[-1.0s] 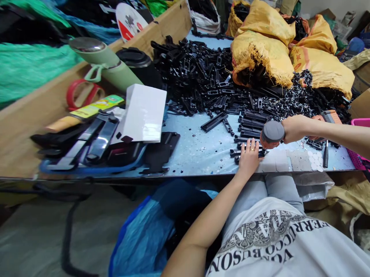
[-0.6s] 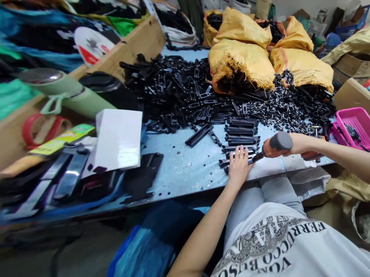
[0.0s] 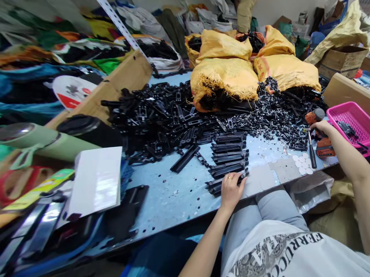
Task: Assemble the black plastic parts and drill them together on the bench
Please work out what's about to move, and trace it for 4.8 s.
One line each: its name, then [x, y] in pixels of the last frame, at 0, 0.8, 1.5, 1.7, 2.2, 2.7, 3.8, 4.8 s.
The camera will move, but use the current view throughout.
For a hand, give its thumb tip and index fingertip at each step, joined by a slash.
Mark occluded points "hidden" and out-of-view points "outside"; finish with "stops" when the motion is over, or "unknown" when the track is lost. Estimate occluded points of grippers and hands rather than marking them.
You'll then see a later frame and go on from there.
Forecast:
bunch of assembled black plastic parts: [228, 160] [228, 160] [229, 162] [231, 163] [237, 178] [221, 230] hidden hidden
black plastic channel piece: [185, 158] [185, 158] [185, 158] [185, 158] [185, 158] [185, 158] [174, 168] [251, 175]
left hand: [245, 178]/[242, 174] [235, 181]/[234, 177] [213, 195]/[211, 192] [224, 199]/[225, 198] [225, 186]/[226, 183] [192, 269]/[205, 248] [155, 163]/[153, 162] unknown
right hand: [309, 128]/[311, 127] [312, 129]/[321, 126] [232, 146]/[229, 141] [233, 147]/[229, 140] [232, 170]/[233, 160] [205, 241]/[199, 214] [179, 166]/[168, 168] [249, 180]/[243, 172]

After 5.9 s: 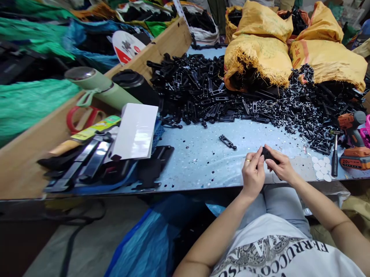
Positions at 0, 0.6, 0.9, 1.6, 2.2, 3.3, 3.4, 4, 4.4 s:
black plastic channel piece: [269, 156] [270, 169] [264, 165] [265, 165] [264, 167] [269, 163] stops
short black plastic link: [260, 158] hidden hidden hidden hidden [260, 173] [260, 174] [263, 177] [263, 176]
long black plastic arm: hidden hidden hidden [283, 173] [283, 170] [293, 166] [293, 166] [286, 168] [284, 167]
left hand: [261, 159]/[263, 147] [262, 167]/[272, 163] [263, 169]/[266, 159] [276, 169]/[276, 160] [275, 176]/[273, 166] [257, 152]/[256, 154] [253, 159]/[252, 161] [256, 165]/[258, 162] [258, 168]/[260, 160]

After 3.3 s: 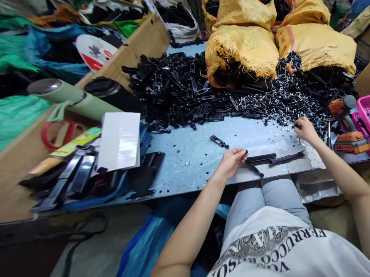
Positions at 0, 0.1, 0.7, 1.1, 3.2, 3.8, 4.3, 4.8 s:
black plastic channel piece: [261, 158] [260, 159] [261, 160] [262, 159] [244, 130] stops
long black plastic arm: [287, 158] [287, 158] [280, 161] [278, 160] hidden hidden hidden hidden
black plastic channel piece: hidden hidden hidden hidden [255, 156] [260, 158] [264, 152] [261, 156]
short black plastic link: hidden hidden hidden hidden hidden [207, 162] [215, 166] [225, 163]
left hand: [248, 148]/[247, 151] [244, 156]/[243, 158] [248, 162]/[250, 158] [250, 165]/[252, 156] [194, 119]/[194, 124] [203, 166]/[199, 166] [215, 171]/[209, 170] unknown
right hand: [295, 128]/[293, 125] [291, 131]/[288, 129] [276, 153]/[277, 154] [276, 153]/[276, 155] [257, 159]/[253, 149] [258, 165]/[253, 155] [261, 152]/[258, 142] [257, 149]/[251, 140]

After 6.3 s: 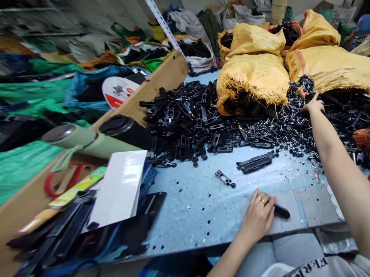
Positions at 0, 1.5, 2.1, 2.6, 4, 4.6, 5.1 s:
black plastic channel piece: [277, 209] [273, 197] [267, 199] [266, 201] [284, 198] [279, 199] [283, 200]
long black plastic arm: hidden hidden hidden [292, 210] [308, 207] stops
left hand: [272, 208]/[279, 199] [276, 205]/[280, 195] [270, 207]/[274, 196] [281, 209]/[280, 196] [295, 152]/[297, 150] [259, 201]/[260, 199] [267, 203]/[266, 200]
right hand: [300, 109]/[319, 94] [340, 141]/[338, 137] [331, 148]/[327, 143] [297, 217]/[300, 208] [312, 175]/[310, 170] [308, 177]/[306, 176] [304, 201]/[303, 198]

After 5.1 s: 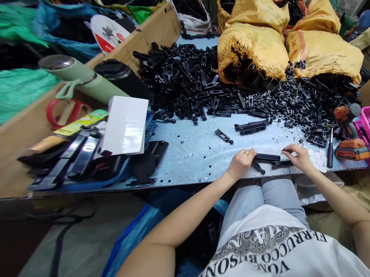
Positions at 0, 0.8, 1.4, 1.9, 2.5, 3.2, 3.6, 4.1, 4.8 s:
black plastic channel piece: [267, 157] [267, 156] [270, 156] [287, 200] [244, 129] stops
short black plastic link: [224, 136] [224, 136] [224, 136] [224, 136] [224, 136] [234, 141] [250, 143] hidden hidden
black plastic channel piece: hidden hidden hidden hidden hidden [266, 155] [263, 149] [264, 146] [263, 157]
left hand: [254, 154]/[254, 153] [258, 158]/[260, 153] [275, 160]/[265, 159] [268, 208]/[282, 183] [252, 132]/[246, 123] [236, 141]/[235, 139] [247, 145]/[250, 138] [255, 149]/[256, 139] [257, 157]/[262, 147]
right hand: [284, 151]/[284, 151] [281, 159]/[276, 156] [287, 162]/[293, 159] [288, 176]/[271, 169] [267, 89]/[266, 85] [270, 158]/[264, 148] [259, 139]/[254, 131] [260, 153]/[254, 138] [296, 110]/[300, 105]

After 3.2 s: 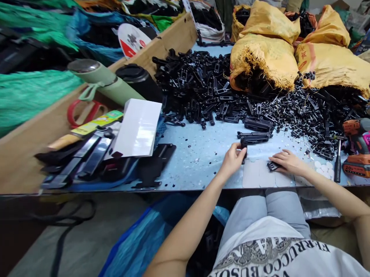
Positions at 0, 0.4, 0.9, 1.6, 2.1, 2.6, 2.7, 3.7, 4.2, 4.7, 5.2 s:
short black plastic link: [243, 149] [259, 152] hidden hidden hidden hidden hidden hidden [253, 180] [253, 180] [255, 182]
black plastic channel piece: [274, 165] [271, 159] [273, 157] [271, 167] [263, 166] [258, 167] [258, 166] [257, 171] [263, 168] [265, 169] [267, 169]
long black plastic arm: hidden hidden hidden hidden [313, 139] [289, 158] [289, 157] [287, 172] [292, 175] stops
left hand: [245, 150]/[244, 146] [257, 155]/[260, 147] [265, 159]/[266, 149] [265, 167]/[270, 157] [263, 170]/[266, 162] [267, 169]/[269, 163] [267, 169]/[269, 163] [275, 179]/[271, 169] [263, 146]/[265, 147] [247, 169]/[245, 175] [249, 170]/[253, 167]
right hand: [278, 169]/[272, 158] [269, 149]/[264, 140] [270, 165]/[265, 148] [306, 121]/[311, 116] [308, 139]/[317, 127] [292, 161]/[291, 156] [292, 160]/[291, 156] [285, 176]/[287, 172] [289, 141]/[288, 139] [280, 151]/[281, 151] [282, 164]/[281, 165]

